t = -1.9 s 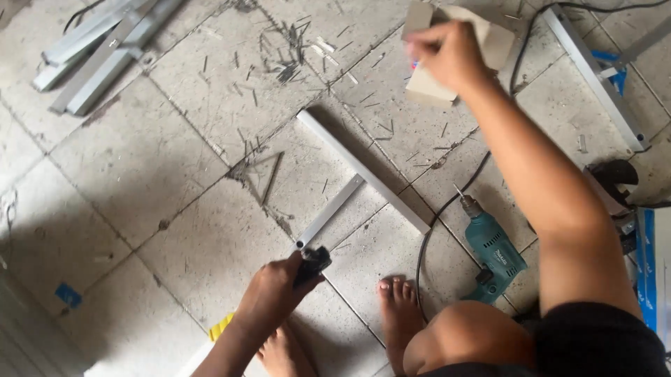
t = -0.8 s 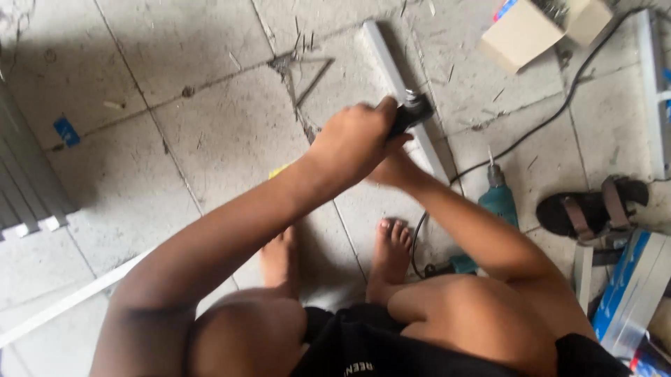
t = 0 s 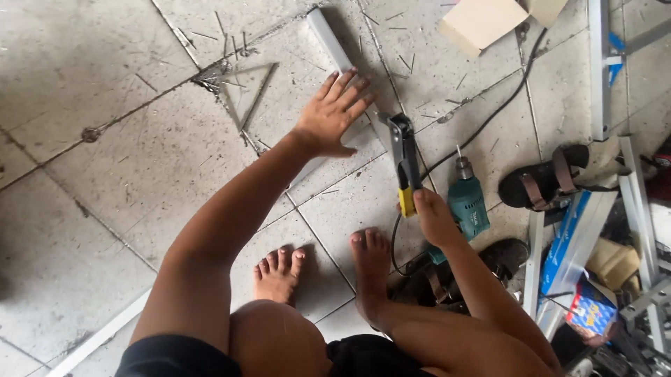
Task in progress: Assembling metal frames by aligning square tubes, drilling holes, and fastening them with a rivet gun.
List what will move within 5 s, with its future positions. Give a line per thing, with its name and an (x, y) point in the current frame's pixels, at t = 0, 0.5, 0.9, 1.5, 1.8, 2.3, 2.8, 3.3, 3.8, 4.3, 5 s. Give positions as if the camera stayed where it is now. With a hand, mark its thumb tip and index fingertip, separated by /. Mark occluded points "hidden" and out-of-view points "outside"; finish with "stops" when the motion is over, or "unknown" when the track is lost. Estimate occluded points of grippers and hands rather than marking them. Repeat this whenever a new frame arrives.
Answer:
aluminium frame with crossbars: (312, 165) (317, 158) (318, 154) (370, 154) (370, 154) (370, 154) (370, 154) (370, 154) (370, 154) (370, 154) (289, 161)
rivet gun with yellow grips: (405, 162) (392, 164) (389, 163) (400, 157) (406, 159) (407, 147) (395, 161) (396, 159) (433, 138) (476, 85) (447, 61)
left hand: (353, 154)/(373, 93) (356, 138)/(377, 97) (360, 136)/(376, 109) (399, 106)/(425, 129) (396, 110)/(415, 134) (397, 104)/(422, 121) (388, 134)/(408, 139) (393, 140)/(403, 147) (405, 159)/(422, 120) (239, 215)/(211, 179) (206, 229)/(203, 218)
right hand: (417, 192)/(402, 205) (404, 193)/(392, 204) (399, 187)/(407, 187) (414, 188)/(417, 209) (415, 216)/(419, 221) (430, 204)/(430, 195) (423, 201)/(418, 196) (419, 196)/(418, 189) (461, 193)/(456, 192) (482, 103)/(491, 100) (361, 92)/(364, 91)

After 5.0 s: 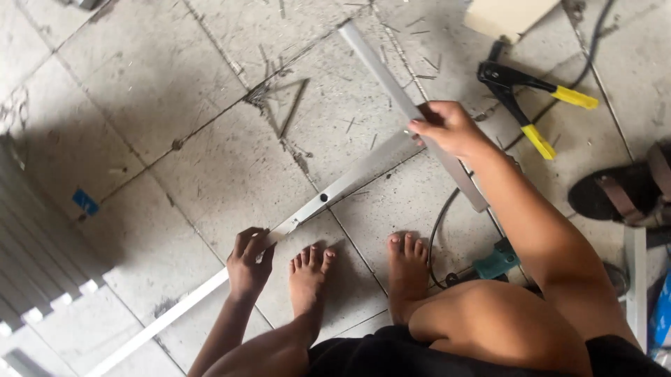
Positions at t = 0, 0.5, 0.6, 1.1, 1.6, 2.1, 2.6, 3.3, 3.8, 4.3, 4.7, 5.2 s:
aluminium frame with crossbars: (341, 186) (342, 190) (343, 191) (340, 192) (339, 190) (337, 192) (348, 188) (337, 186) (337, 191) (277, 249) (127, 307) outside
left hand: (272, 241)/(269, 232) (278, 244)/(271, 229) (278, 242)/(274, 229) (277, 246)/(268, 242) (272, 240)/(263, 239) (279, 252)/(268, 256) (285, 246)/(280, 247) (281, 238)/(276, 239) (275, 246)/(270, 239) (184, 319)/(205, 295) outside unknown
right hand: (409, 124)/(413, 121) (415, 125)/(425, 132) (414, 126)/(430, 134) (417, 124)/(417, 131) (418, 116)/(421, 130) (432, 111)/(428, 143) (434, 111)/(432, 141) (418, 122)/(417, 127) (420, 129)/(421, 129) (434, 150)/(431, 150) (412, 108)/(404, 109) outside

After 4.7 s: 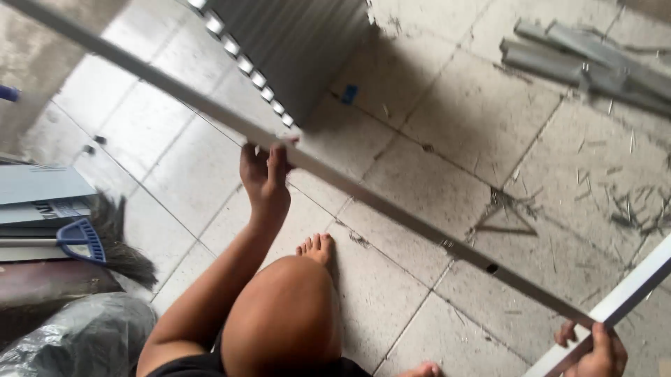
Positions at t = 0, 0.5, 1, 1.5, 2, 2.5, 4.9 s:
aluminium frame with crossbars: (346, 183) outside outside outside outside outside outside
left hand: (273, 148)/(266, 137) outside outside outside outside outside outside
right hand: (591, 325)/(580, 317) (388, 20)/(391, 15) outside outside outside outside unknown

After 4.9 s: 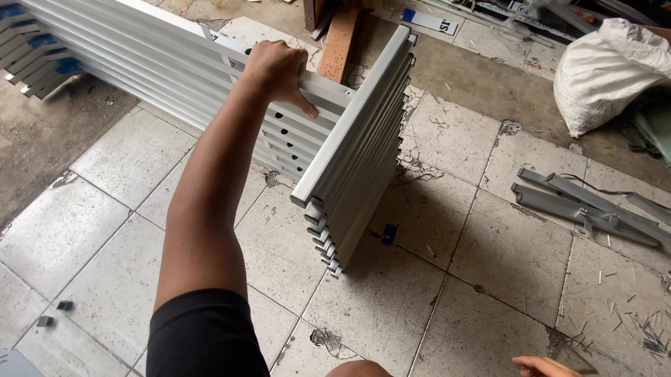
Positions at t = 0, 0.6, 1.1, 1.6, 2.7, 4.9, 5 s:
left hand: (314, 121)/(292, 78) (300, 116)/(294, 94) (305, 124)/(302, 96) (289, 98)/(259, 95) (309, 108)/(303, 62) unknown

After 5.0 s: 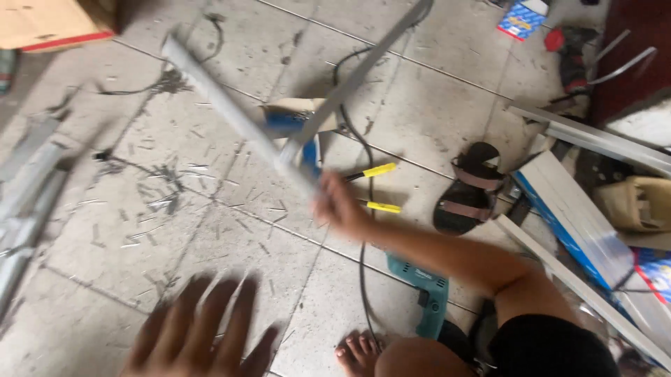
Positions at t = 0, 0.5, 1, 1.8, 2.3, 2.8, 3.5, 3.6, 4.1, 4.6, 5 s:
long aluminium tube with blue-braced crossbar: (335, 96) (243, 273) outside outside outside outside outside outside outside outside (270, 312)
short aluminium tube with bracket: (31, 225) (31, 225) (31, 225) (31, 225) (31, 225) (31, 225) outside outside (261, 322) (276, 269) (278, 268)
left hand: (361, 324)/(337, 315) outside outside outside outside outside outside outside outside (251, 370)/(236, 363) (275, 323)/(264, 321)
right hand: (317, 201)/(317, 186) outside (329, 270)/(313, 266) outside (284, 352)/(272, 351) (286, 283)/(279, 282) (341, 269)/(335, 263) (330, 276)/(324, 268) (281, 333)/(253, 314) (299, 306)/(286, 283) (303, 302)/(290, 282)

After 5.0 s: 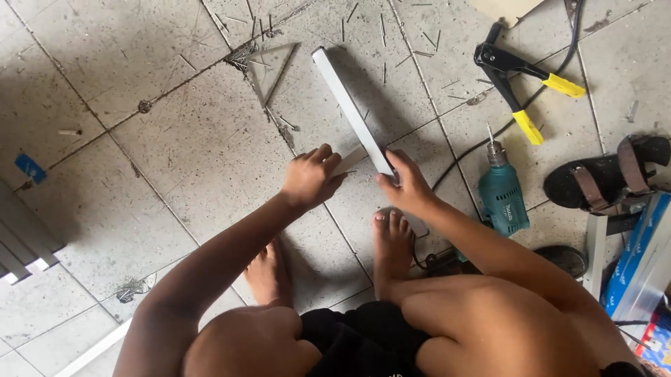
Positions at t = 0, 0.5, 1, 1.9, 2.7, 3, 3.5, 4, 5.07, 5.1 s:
long aluminium tube with blue-braced crossbar: (346, 162) (382, 153) (249, 229) (387, 134) (343, 176) (347, 173) (346, 171) (345, 173) (345, 177) (345, 179)
short aluminium tube with bracket: (365, 134) (412, 124) (409, 105) (422, 106) (447, 99) (446, 97) (441, 95) (437, 98) stops
teal electric drill: (503, 199) (503, 199) (503, 199) (503, 199) (503, 199) (534, 202) (566, 184) (485, 165) (459, 166) (458, 167)
left hand: (341, 175)/(336, 166) (378, 167)/(378, 150) (378, 140)/(367, 131) (390, 143)/(377, 135) (408, 128)/(422, 102) (419, 125)/(426, 105) (411, 131)/(431, 103) (417, 131)/(433, 103) (418, 132)/(421, 112) (418, 133)/(423, 111)
right hand: (378, 176)/(379, 152) (414, 167)/(414, 144) (408, 140)/(406, 117) (420, 145)/(417, 121) (559, 226)/(585, 228) (525, 226)/(518, 226) (551, 227)/(593, 192) (510, 215)/(514, 160) (486, 209)/(457, 166) (487, 208)/(455, 166)

